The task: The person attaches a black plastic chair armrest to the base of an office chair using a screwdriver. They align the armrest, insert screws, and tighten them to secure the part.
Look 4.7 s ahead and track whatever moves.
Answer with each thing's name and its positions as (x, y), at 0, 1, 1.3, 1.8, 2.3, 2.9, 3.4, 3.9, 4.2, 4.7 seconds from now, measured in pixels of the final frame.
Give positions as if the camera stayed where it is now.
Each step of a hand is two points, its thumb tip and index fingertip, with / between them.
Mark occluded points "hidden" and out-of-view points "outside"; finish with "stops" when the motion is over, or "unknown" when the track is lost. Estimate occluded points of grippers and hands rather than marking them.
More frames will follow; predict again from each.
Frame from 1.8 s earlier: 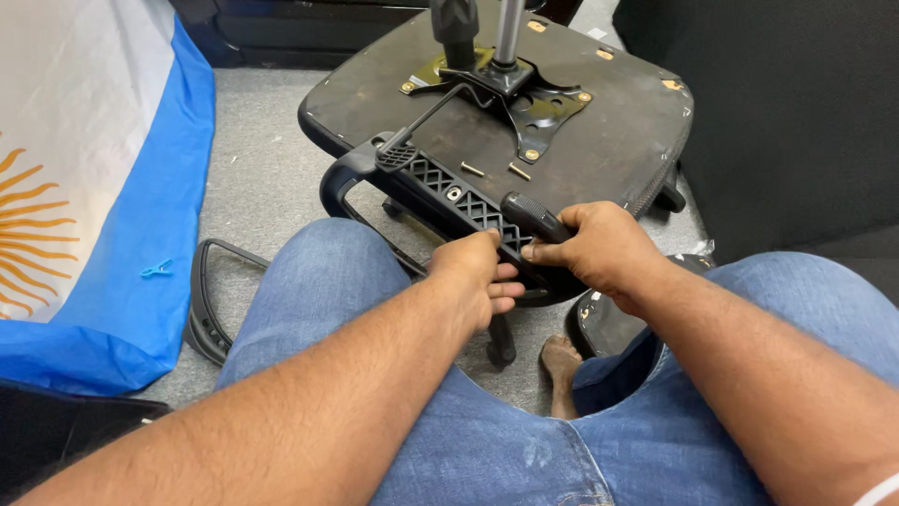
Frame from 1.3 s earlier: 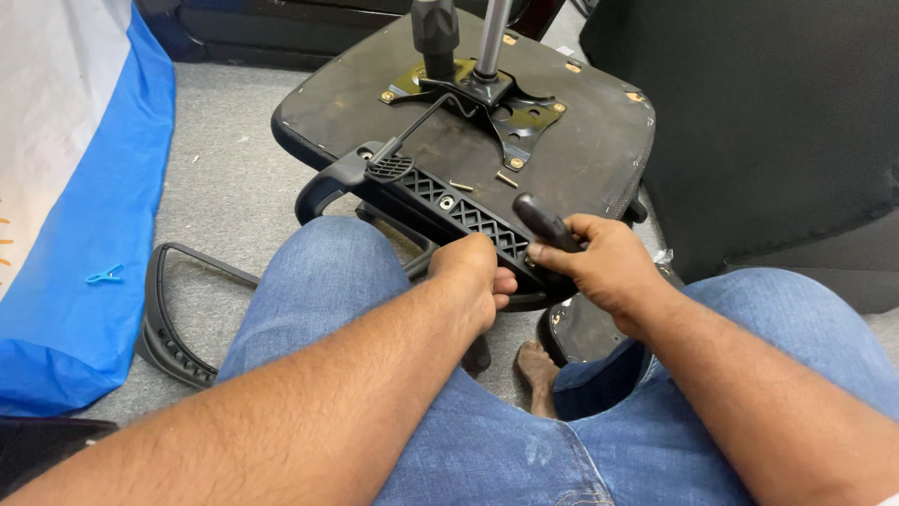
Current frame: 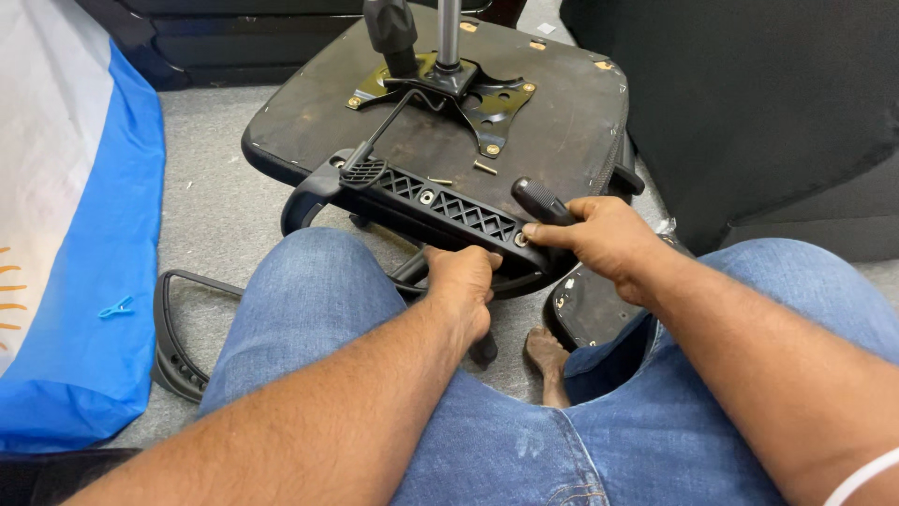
black-handled screwdriver: (552, 209) (556, 174) (549, 158) (545, 158) (547, 159) (530, 175) (537, 147) (533, 141) (535, 145) (538, 148)
black plastic armrest: (421, 208) (420, 198) (413, 190) (412, 191) (418, 187) (422, 191) (419, 174) stops
brass screw: (521, 239) (525, 216) (520, 201) (518, 198) (522, 200) (522, 209) (526, 178) (523, 170) (527, 174) (528, 176)
black office chair seat: (449, 124) (458, 122) (411, 127) (394, 139) (399, 134) (400, 136) (394, 132) (390, 131) (394, 132) (399, 129)
left hand: (498, 261)/(457, 232) (500, 254)/(457, 230) (499, 230)/(483, 231) (492, 231)/(488, 226) (477, 221)/(457, 223) (481, 223)/(470, 225) (485, 206)/(471, 214) (483, 203)/(476, 210) (485, 210)/(474, 218) (486, 210)/(464, 218)
right hand: (528, 233)/(541, 240) (531, 214)/(550, 214) (526, 195)/(540, 200) (527, 192)/(537, 197) (530, 193)/(539, 199) (524, 209)/(539, 210) (533, 171)/(548, 173) (526, 167)/(549, 172) (535, 170)/(553, 176) (532, 175)/(550, 181)

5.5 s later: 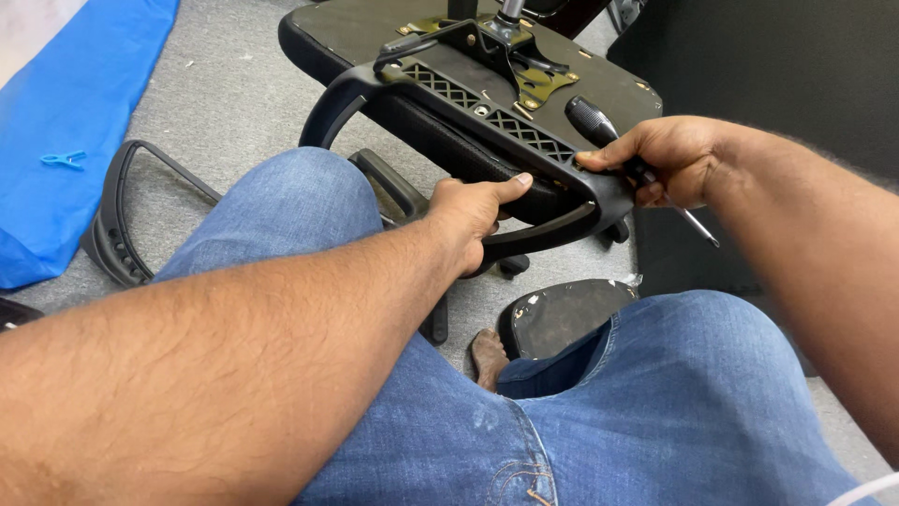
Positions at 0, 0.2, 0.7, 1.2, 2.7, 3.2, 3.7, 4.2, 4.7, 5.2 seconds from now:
black-handled screwdriver: (603, 135) (600, 144) (590, 168) (590, 188) (580, 204) (634, 205) (593, 205) stops
black plastic armrest: (476, 122) (474, 130) (475, 143) (476, 147) (468, 154) (472, 158) (461, 129) (462, 146) (457, 148) (454, 147)
brass screw: (579, 162) (573, 171) (568, 196) (565, 208) (553, 216) (567, 219) (560, 215) (567, 225) stops
left hand: (530, 180)/(512, 188) (526, 190)/(512, 193) (525, 199)/(518, 203) (527, 211)/(516, 207) (546, 181)/(462, 202) (543, 213)/(502, 236) (543, 239)/(550, 186) (541, 249)/(549, 193) (546, 243)/(550, 192) (545, 249)/(543, 196)
right hand: (586, 158)/(595, 170) (580, 168)/(590, 180) (576, 187)/(584, 202) (571, 211)/(592, 196) (558, 219)/(582, 221) (586, 219)/(589, 202) (565, 219)/(586, 214) (568, 231)/(577, 226) (569, 225)/(582, 221) (563, 228)/(586, 213)

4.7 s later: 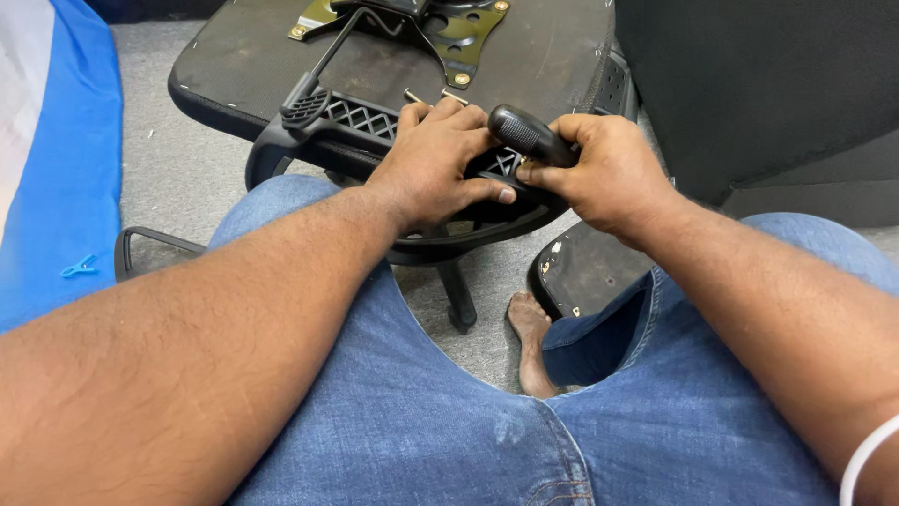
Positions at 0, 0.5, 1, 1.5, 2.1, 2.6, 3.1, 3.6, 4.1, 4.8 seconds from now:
black-handled screwdriver: (544, 142) (545, 150) (563, 146) (556, 145) (558, 145) (562, 142) (575, 173) (590, 145) (635, 150) (637, 172)
black plastic armrest: (385, 141) (382, 140) (382, 139) (384, 135) (385, 137) (388, 139) (402, 132) (398, 127) (400, 114) (463, 102)
brass screw: (521, 170) (519, 175) (524, 171) (528, 164) (524, 164) (524, 167) (527, 161) (527, 161) (528, 176) (555, 194)
black office chair seat: (402, 56) (402, 56) (402, 56) (402, 56) (402, 56) (402, 56) (402, 56) (402, 56) (402, 56) (450, 70)
left hand: (511, 201)/(500, 145) (512, 208)/(495, 152) (515, 205)/(508, 140) (516, 202)/(507, 141) (519, 201)/(511, 139) (523, 201)/(509, 130) (526, 197)/(522, 135) (524, 204)/(527, 133) (533, 183)/(532, 164) (554, 205)/(544, 175)
right hand: (526, 176)/(541, 165) (521, 182)/(542, 155) (527, 168)/(548, 156) (525, 171)/(547, 148) (516, 174)/(525, 159) (526, 162)/(552, 164) (537, 187)/(538, 170) (557, 152)/(559, 164) (593, 146)/(592, 169) (603, 150)/(592, 173)

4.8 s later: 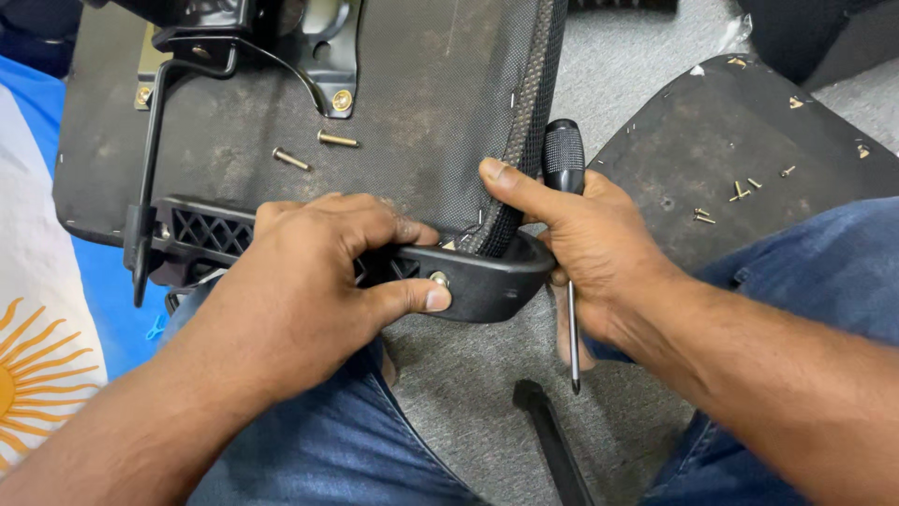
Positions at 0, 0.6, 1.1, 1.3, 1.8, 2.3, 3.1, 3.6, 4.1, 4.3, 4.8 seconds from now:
black-handled screwdriver: (565, 177) (563, 164) (535, 157) (530, 161) (527, 160) (572, 173) (573, 160) (32, 277) (92, 232) (80, 246) (38, 241)
black plastic armrest: (239, 245) (279, 213) (359, 254) (345, 258) (329, 239) (248, 285) (181, 315) (184, 312) (192, 308) stops
brass screw: (440, 281) (433, 271) (401, 266) (387, 271) (387, 255) (440, 289) (385, 295) (380, 290) (385, 285) (385, 280) (341, 346)
black office chair seat: (295, 98) (295, 117) (274, 123) (279, 131) (278, 135) (308, 108) (227, 85) stops
left hand: (438, 306)/(424, 248) (429, 288)/(420, 238) (400, 281)/(386, 235) (390, 284)/(371, 238) (385, 271)/(373, 215) (431, 303)/(427, 272) (382, 310)/(382, 281) (384, 307)/(377, 285) (387, 305)/(381, 283) (389, 299)/(380, 279) (388, 298)/(378, 278)
right hand: (497, 172)/(505, 195) (493, 160)/(503, 183) (457, 179)/(490, 169) (448, 188)/(480, 180) (444, 183)/(482, 173) (488, 186)/(506, 209) (559, 65)/(539, 85) (28, 335)/outside (105, 299)/(60, 177) (113, 316)/(46, 199) (97, 335)/outside

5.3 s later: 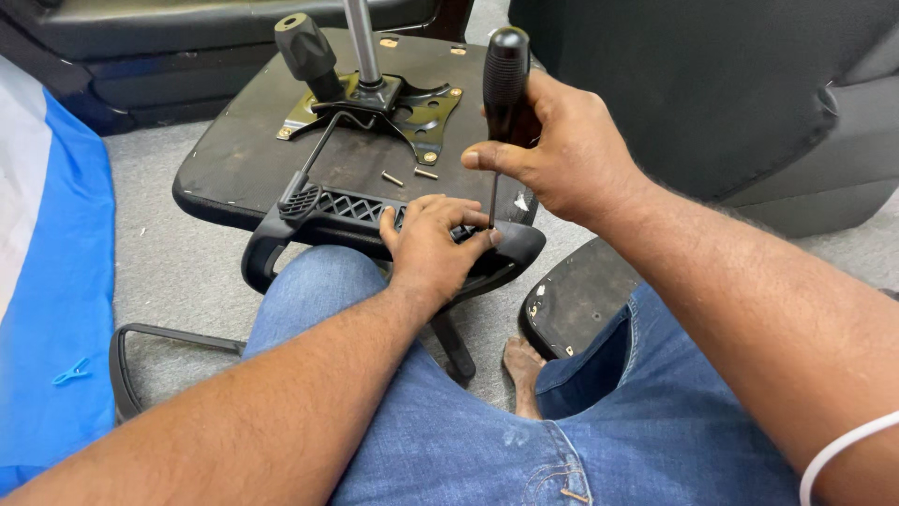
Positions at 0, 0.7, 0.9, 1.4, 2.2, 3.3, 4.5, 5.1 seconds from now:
black-handled screwdriver: (500, 115) (499, 109) (510, 112) (498, 109) (509, 111) (516, 105) (467, 169) (498, 153)
black plastic armrest: (374, 222) (376, 223) (378, 222) (379, 222) (380, 222) (383, 225) (437, 237) (460, 225)
brass screw: (492, 232) (493, 224) (494, 224) (495, 223) (493, 219) (496, 219) (557, 224) (557, 224)
brass screw: (426, 173) (426, 173) (426, 173) (426, 173) (426, 173) (426, 173) (460, 193) (473, 191)
left hand: (496, 241)/(487, 229) (493, 227)/(492, 222) (491, 227)/(496, 220) (494, 227)/(495, 218) (496, 223)/(495, 214) (498, 221)/(502, 205) (392, 227)/(401, 235) (422, 216)/(427, 244)
right hand: (469, 157)/(493, 111) (478, 151)/(468, 98) (477, 160)/(488, 111) (481, 157)/(492, 130) (468, 151)/(471, 114) (482, 141)/(493, 101) (458, 197)/(476, 174) (479, 180)/(476, 180)

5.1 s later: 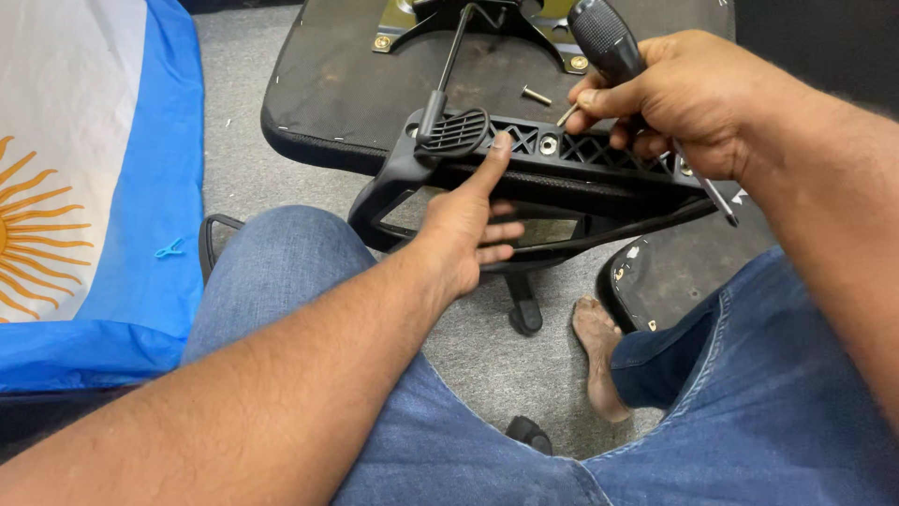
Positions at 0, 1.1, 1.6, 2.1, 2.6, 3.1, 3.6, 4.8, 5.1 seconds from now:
black-handled screwdriver: (620, 59) (612, 72) (591, 88) (581, 97) (587, 99) (592, 102) (581, 62) (581, 66) (553, 34)
black plastic armrest: (545, 157) (541, 165) (539, 159) (511, 137) (538, 134) (540, 135) (549, 134) (556, 145) (556, 148)
brass screw: (569, 114) (560, 124) (549, 138) (543, 136) (547, 123) (547, 123) (550, 119) (547, 132) (547, 132)
left hand: (503, 141)/(499, 177) (524, 140)/(538, 197) (463, 152)/(468, 167) (561, 185)/(539, 179) (532, 145)/(514, 153) (528, 149)/(513, 154) (534, 152)/(516, 154) (545, 131)/(486, 182) (541, 132)/(489, 175)
right hand: (586, 97)/(580, 97) (574, 105)/(574, 112) (558, 131)/(553, 128) (549, 139)/(559, 128) (557, 157)/(582, 83) (563, 154)/(599, 77) (546, 112)/(549, 98) (582, 37)/(576, 35) outside/(547, 13)

